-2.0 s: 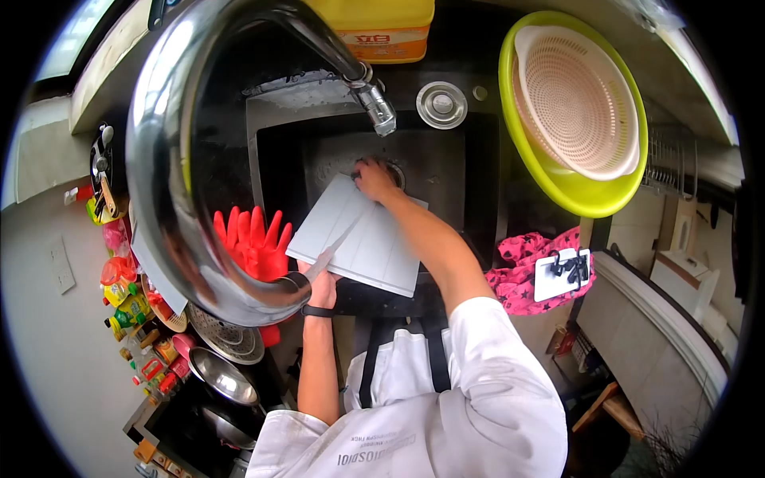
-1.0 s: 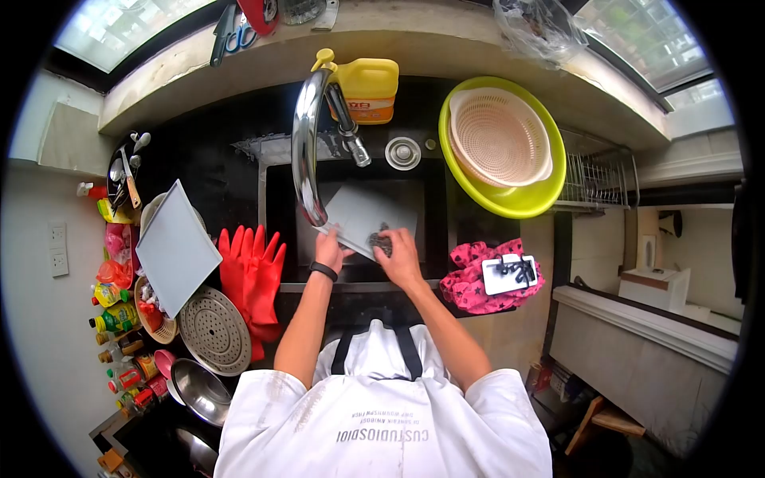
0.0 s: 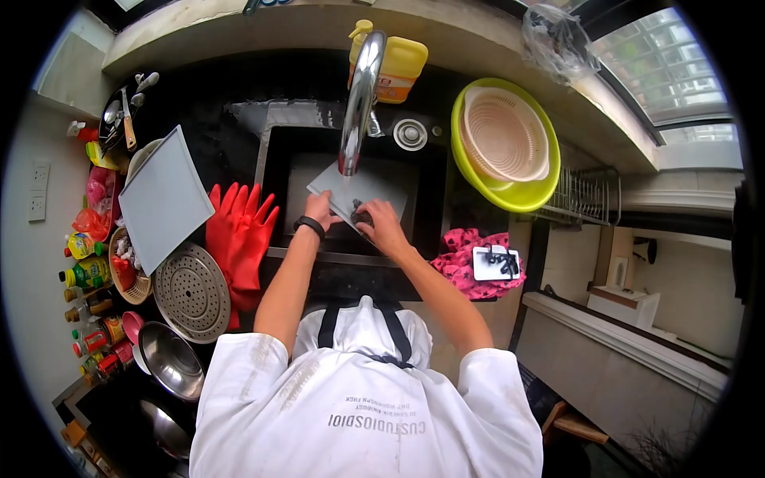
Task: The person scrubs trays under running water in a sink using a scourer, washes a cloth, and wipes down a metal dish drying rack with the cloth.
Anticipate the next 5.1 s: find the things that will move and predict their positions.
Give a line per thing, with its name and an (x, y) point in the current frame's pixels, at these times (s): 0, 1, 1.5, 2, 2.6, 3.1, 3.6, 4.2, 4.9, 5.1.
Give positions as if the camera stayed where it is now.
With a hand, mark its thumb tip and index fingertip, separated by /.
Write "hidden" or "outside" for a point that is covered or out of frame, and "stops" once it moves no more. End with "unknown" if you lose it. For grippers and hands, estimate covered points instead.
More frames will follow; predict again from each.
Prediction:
gray rectangular tray: (359, 195) (361, 196) (355, 191) (350, 197) (350, 193) (370, 201) (374, 196) (385, 181) (373, 181) (374, 178)
steel wool scourer: (362, 215) (387, 238) (370, 228) (380, 238) (367, 226) (345, 218) (341, 213) (420, 243) stops
left hand: (331, 190)/(334, 185) (356, 207)/(358, 201) (355, 207)/(356, 200) (351, 210)/(352, 203) (348, 208)/(354, 206) (342, 204)/(358, 207) (338, 202)/(362, 204) (354, 173)/(365, 174) (342, 182)/(358, 181) (342, 174)/(359, 174)
right hand: (360, 226)/(361, 214) (385, 243)/(390, 235) (372, 232)/(374, 221) (376, 242)/(377, 232) (368, 232)/(369, 223) (349, 224)/(350, 213) (342, 219)/(342, 208) (411, 245)/(419, 239) (405, 242)/(412, 236) (406, 246)/(413, 241)

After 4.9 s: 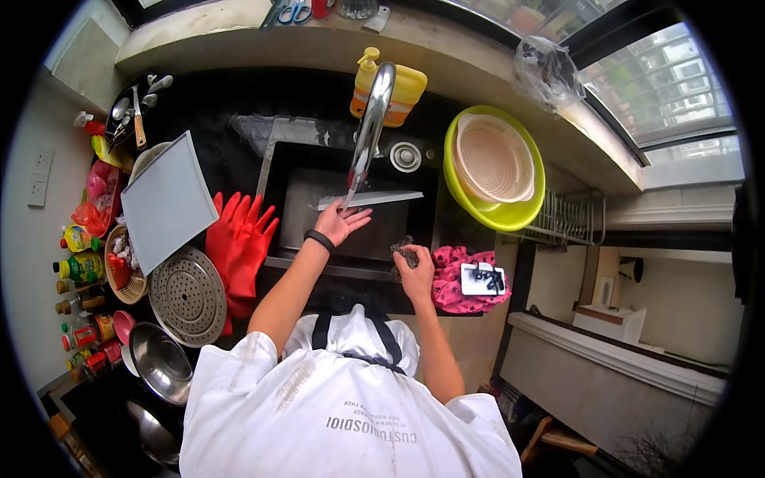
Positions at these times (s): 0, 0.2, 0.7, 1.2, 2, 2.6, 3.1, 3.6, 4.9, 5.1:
gray rectangular tray: (371, 198) (371, 196) (367, 202) (368, 214) (329, 203) (347, 215) (343, 213) (361, 184) (391, 179) (388, 166)
steel wool scourer: (406, 255) (407, 258) (381, 228) (428, 256) (409, 247) (420, 262) (399, 196) (406, 242) (378, 243) (367, 234)
left hand: (342, 198)/(356, 198) (342, 191)/(357, 192) (338, 200)/(349, 202) (361, 219)/(355, 230) (317, 250)/(317, 235) (299, 273)/(305, 253) (292, 263)/(299, 245) (296, 218)/(297, 200) (368, 210)/(366, 200) (365, 198)/(364, 189)
right hand: (399, 255)/(405, 250) (399, 259)/(406, 255) (371, 231)/(379, 221) (421, 252)/(427, 248) (400, 246)/(408, 240) (412, 259)/(420, 253) (391, 196)/(397, 190) (398, 238)/(406, 233) (377, 245)/(383, 243) (371, 233)/(377, 232)

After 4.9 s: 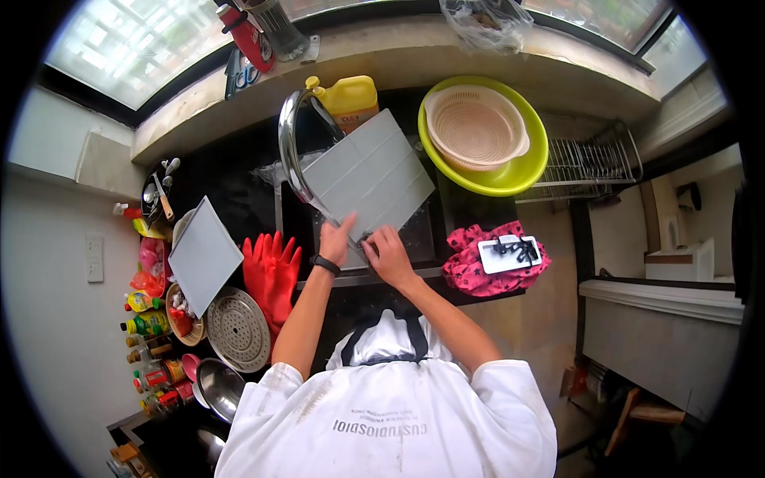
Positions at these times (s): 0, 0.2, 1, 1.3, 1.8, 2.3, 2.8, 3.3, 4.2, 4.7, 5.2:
gray rectangular tray: (367, 182) (360, 171) (364, 162) (358, 192) (326, 266) (205, 285) (198, 256) stops
steel wool scourer: (367, 243) (355, 237) (369, 247) (403, 285) (424, 305) (422, 301) (397, 309) (403, 284) (406, 241) (333, 239) (240, 177)
left hand: (353, 216)/(353, 208) (348, 206)/(347, 199) (341, 196)/(344, 189) (332, 227)/(336, 226) (292, 299)/(306, 288) (201, 329)/(201, 312) (203, 302)/(198, 279) (214, 305)/(202, 286) (345, 213)/(347, 208) (314, 235)/(312, 231) (250, 221)/(257, 212)
right hand: (366, 245)/(372, 241) (360, 235)/(365, 233) (358, 250)/(365, 248) (382, 284)/(392, 282) (405, 307)/(415, 306) (400, 307)/(409, 304) (370, 310)/(380, 309) (374, 282)/(382, 281) (408, 227)/(400, 226) (370, 239)/(368, 223) (452, 252)/(445, 269)

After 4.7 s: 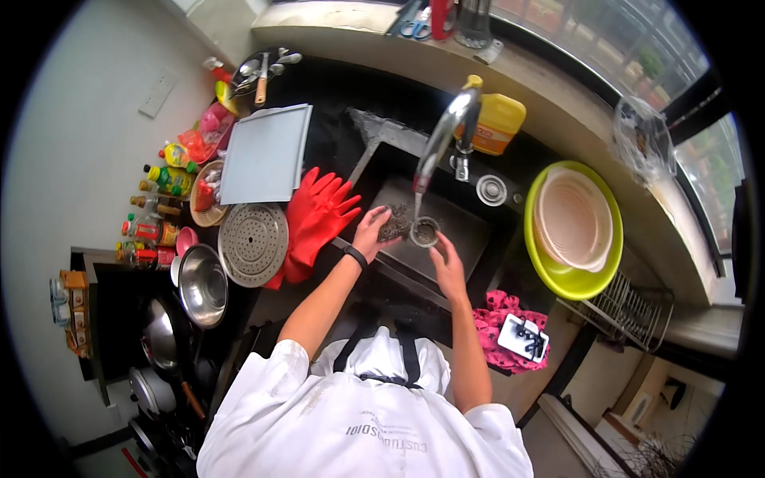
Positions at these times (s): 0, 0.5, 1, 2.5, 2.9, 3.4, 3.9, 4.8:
steel wool scourer: (393, 222) (346, 108) stops
left hand: (388, 213)/(386, 207) (336, 159)/(346, 155) (413, 205)/(432, 212) (448, 74)/(466, 90) (433, 98)/(452, 105) (406, 207)/(429, 211) (415, 204)/(424, 215) (424, 228)/(433, 222)
right hand: (433, 251)/(439, 236) (491, 311)/(475, 320) (496, 321)/(484, 300) (472, 77)/(475, 79) (492, 65)/(493, 64) (434, 213)/(446, 209) (411, 225)/(421, 219) (440, 212)/(443, 220)

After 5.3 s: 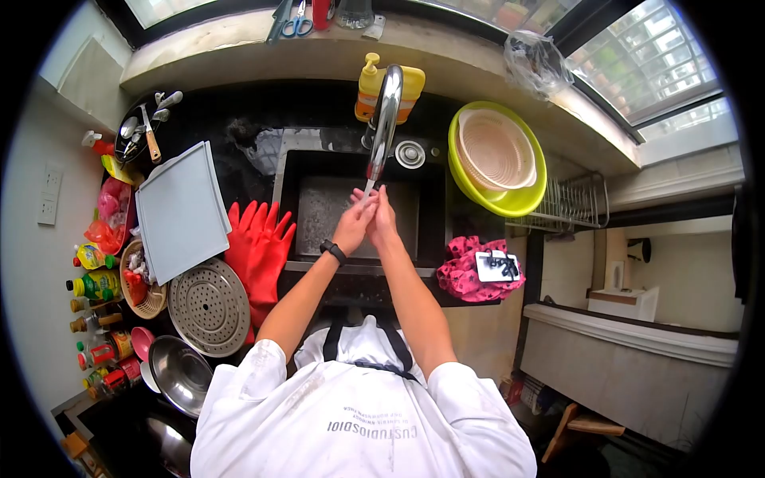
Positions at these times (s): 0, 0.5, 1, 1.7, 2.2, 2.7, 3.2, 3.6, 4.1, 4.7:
small dark cloth: hidden hidden hidden (369, 212) (364, 235) (361, 233) (358, 236) (352, 237) (352, 233) (345, 231)
left hand: (374, 207)/(375, 196) (383, 190)/(377, 208) (368, 201)/(372, 204) (354, 203)/(358, 200) (357, 226)/(358, 219) (344, 100)/(345, 107) (373, 46)/(375, 65) (359, 51)/(359, 69) (368, 53)/(358, 70) (367, 57)/(364, 77)
right hand: (386, 187)/(364, 188) (449, 209)/(447, 217) (463, 225)/(471, 219) (381, 207)/(374, 208) (377, 206)/(369, 213) (374, 210)/(365, 212) (373, 212)/(364, 212) (365, 216)/(357, 215) (369, 217)/(361, 216) (359, 212)/(350, 212)

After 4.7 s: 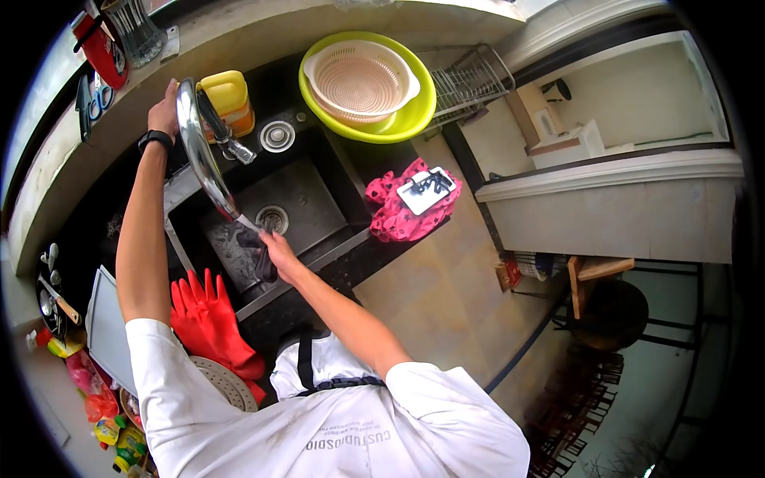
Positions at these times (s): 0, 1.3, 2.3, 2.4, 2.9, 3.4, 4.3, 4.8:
small dark cloth: (261, 255) (270, 253) (268, 245) (272, 242) (248, 240) (264, 241) (260, 241) (268, 228)
left hand: (173, 81)/(184, 100) (273, 205)/(272, 212) (264, 223)/(261, 219) (258, 219)/(254, 217) (254, 244)/(247, 232) (246, 219)/(253, 216) (237, 233)/(246, 221) (244, 223)/(251, 218)
right hand: (260, 229)/(254, 233) (279, 220)/(257, 224) (280, 219)/(260, 230) (290, 215)/(275, 218) (253, 213)/(253, 215) (282, 205)/(276, 207) (249, 211)/(248, 207) (231, 146)/(240, 158)

